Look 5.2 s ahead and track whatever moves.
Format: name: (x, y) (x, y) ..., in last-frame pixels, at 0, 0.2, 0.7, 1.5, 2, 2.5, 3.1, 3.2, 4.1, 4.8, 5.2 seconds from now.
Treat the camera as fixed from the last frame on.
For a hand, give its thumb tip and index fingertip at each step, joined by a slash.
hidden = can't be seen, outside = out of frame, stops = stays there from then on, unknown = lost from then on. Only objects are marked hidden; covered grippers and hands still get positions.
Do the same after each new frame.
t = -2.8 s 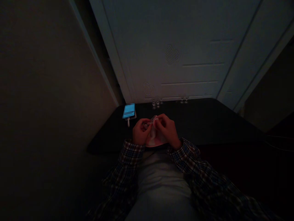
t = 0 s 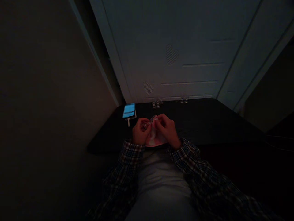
left hand: (152, 125)/(149, 121) (151, 126)/(149, 122) (152, 126)/(148, 123) (152, 125)/(148, 123) (152, 125)/(148, 124) (152, 126)/(148, 124) (152, 126)/(149, 124) (152, 126)/(149, 124) (151, 124)/(148, 118) (150, 124)/(148, 115) (148, 121)/(147, 118)

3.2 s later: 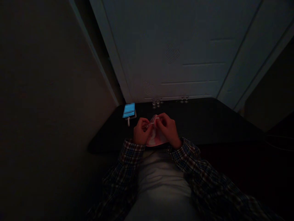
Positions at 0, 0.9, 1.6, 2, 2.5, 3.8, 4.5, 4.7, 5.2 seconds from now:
left hand: (153, 125)/(149, 123) (151, 124)/(148, 118) (150, 124)/(148, 115) (148, 121)/(148, 117) (151, 123)/(147, 117) (152, 123)/(150, 118) (153, 124)/(149, 117) (152, 124)/(150, 117) (151, 123)/(151, 120)

